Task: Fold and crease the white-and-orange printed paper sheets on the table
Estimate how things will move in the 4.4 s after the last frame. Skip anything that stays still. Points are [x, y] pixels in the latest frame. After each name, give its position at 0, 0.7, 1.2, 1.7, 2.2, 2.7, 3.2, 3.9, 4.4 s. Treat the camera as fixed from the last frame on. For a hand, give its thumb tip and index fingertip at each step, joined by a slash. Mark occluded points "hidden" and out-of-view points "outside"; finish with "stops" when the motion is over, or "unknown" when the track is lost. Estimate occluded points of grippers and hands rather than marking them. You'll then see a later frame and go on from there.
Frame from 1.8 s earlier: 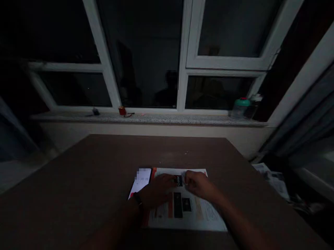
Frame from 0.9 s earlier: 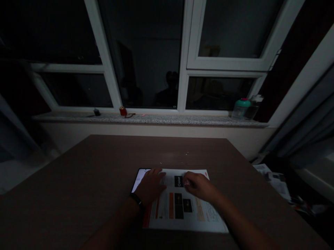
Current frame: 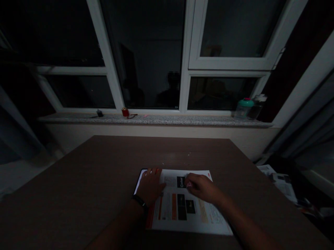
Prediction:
left hand: [163, 183]/[163, 172] [163, 183]/[164, 171] [161, 183]/[165, 166] [169, 184]/[174, 170] [170, 184]/[180, 175] [174, 185]/[176, 172] [180, 192]/[179, 173] [181, 196]/[180, 173] unknown
right hand: [192, 188]/[187, 187] [191, 188]/[186, 187] [191, 188]/[186, 187] [191, 188]/[186, 187] [191, 186]/[188, 187] [187, 188]/[185, 189] [185, 187]/[183, 187] [183, 192]/[183, 188] [186, 194]/[186, 189]

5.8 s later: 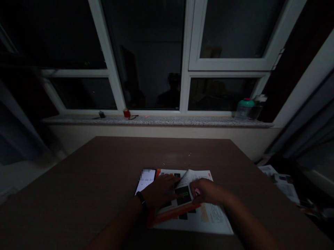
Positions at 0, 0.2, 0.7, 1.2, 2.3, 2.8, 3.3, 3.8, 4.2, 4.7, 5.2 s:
white-and-orange printed paper sheet: [191, 201] [191, 202] [190, 203] [190, 206] [190, 208] [192, 209] [193, 211] [195, 212] [198, 215] [204, 217] [204, 216]
left hand: [178, 198]/[182, 181] [178, 199]/[181, 181] [180, 200]/[183, 180] [171, 190]/[179, 182] [170, 191]/[180, 181] [170, 191]/[179, 181] [169, 190]/[179, 181] [169, 190]/[179, 181] [169, 191]/[179, 181] [169, 190]/[178, 181] [189, 200]/[192, 183]
right hand: [196, 204]/[196, 198] [197, 205]/[197, 200] [182, 184]/[179, 180] [181, 186]/[177, 175] [185, 192]/[180, 178] [187, 194]/[181, 179] [191, 197]/[184, 180] [194, 199]/[186, 181] [199, 203]/[189, 184] [206, 208]/[197, 184] [206, 207]/[197, 182]

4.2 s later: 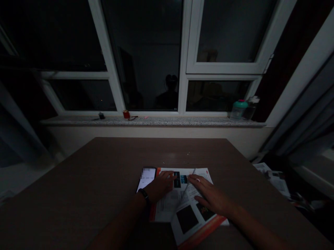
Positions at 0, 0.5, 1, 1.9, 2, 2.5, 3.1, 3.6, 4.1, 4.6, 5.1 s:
white-and-orange printed paper sheet: [197, 207] [203, 209] [203, 208] [201, 208] [201, 209] [203, 210] [209, 212] [215, 214] [218, 214] [222, 214] [224, 213]
left hand: [169, 187]/[179, 178] [170, 187]/[178, 178] [188, 194]/[191, 179] [194, 193]/[196, 177] [195, 192]/[196, 177] [194, 193]/[196, 178] [194, 193]/[195, 179] [193, 194]/[195, 181] [196, 195]/[196, 180] [205, 200]/[206, 179] [208, 200]/[206, 180]
right hand: [198, 197]/[189, 180] [205, 201]/[196, 180] [204, 200]/[195, 177] [197, 184]/[192, 171] [197, 185]/[192, 171] [200, 187]/[196, 173] [205, 190]/[201, 174] [212, 195]/[207, 177] [214, 197]/[208, 179] [213, 194]/[207, 177] [209, 190]/[205, 175]

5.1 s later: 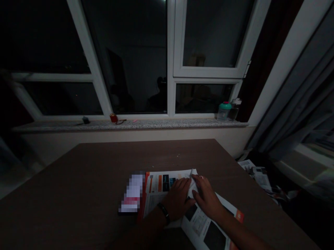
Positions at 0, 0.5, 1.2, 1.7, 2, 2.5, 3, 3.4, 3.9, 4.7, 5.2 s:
white-and-orange printed paper sheet: [210, 213] [215, 215] [225, 217] [226, 215] [228, 215] [237, 219] [241, 222] [244, 224] [251, 225] [258, 223] [261, 220]
left hand: [195, 202]/[194, 181] [193, 199]/[193, 182] [199, 208]/[198, 186] [201, 210]/[200, 187] [199, 206]/[198, 187] [198, 208]/[199, 188] [207, 221]/[211, 204] [207, 218]/[210, 198] [195, 205]/[200, 191] stops
right hand: [197, 192]/[193, 176] [202, 195]/[197, 179] [211, 199]/[203, 183] [203, 188]/[200, 174] [205, 190]/[202, 177] [212, 195]/[208, 181] [212, 194]/[207, 182] [210, 191]/[207, 180] [216, 195]/[212, 183] [223, 198]/[217, 186] [225, 199]/[219, 187]

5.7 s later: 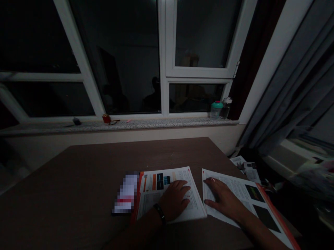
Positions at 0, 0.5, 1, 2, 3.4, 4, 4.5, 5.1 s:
white-and-orange printed paper sheet: [240, 201] [232, 192] [205, 187] [182, 183] [173, 187] [169, 187] [168, 188] [170, 190]
left hand: [188, 201]/[192, 190] [188, 202]/[192, 189] [177, 187]/[177, 185] [159, 204]/[164, 190] [157, 201]/[163, 187] [156, 196]/[161, 183] [156, 191]/[160, 182] [158, 192]/[162, 189]
right hand: [207, 202]/[205, 183] [205, 187]/[202, 179] [181, 186]/[180, 180] [164, 191]/[157, 178] [166, 193]/[162, 175] [169, 186]/[165, 177] [170, 184]/[167, 176] [170, 187]/[166, 177]

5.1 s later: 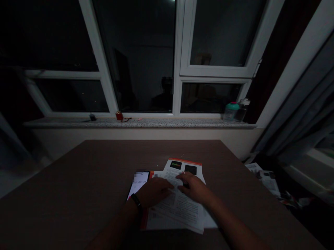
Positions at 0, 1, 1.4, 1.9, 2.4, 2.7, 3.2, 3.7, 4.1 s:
white-and-orange printed paper sheet: [181, 192] [176, 195] [175, 195] [173, 197] [173, 200] [175, 203] [172, 206] [172, 208] [171, 209]
left hand: [169, 193]/[173, 190] [166, 193]/[173, 185] [166, 194]/[173, 184] [166, 189]/[170, 183] [167, 189]/[171, 184] [168, 193]/[173, 187] [169, 202]/[176, 186] stops
right hand: [181, 188]/[176, 178] [180, 199]/[172, 186] [181, 187]/[174, 180] [182, 186]/[177, 182] [181, 185]/[178, 187] [182, 186]/[178, 188] [181, 189]/[177, 190] [187, 177]/[183, 171] [187, 178]/[184, 169]

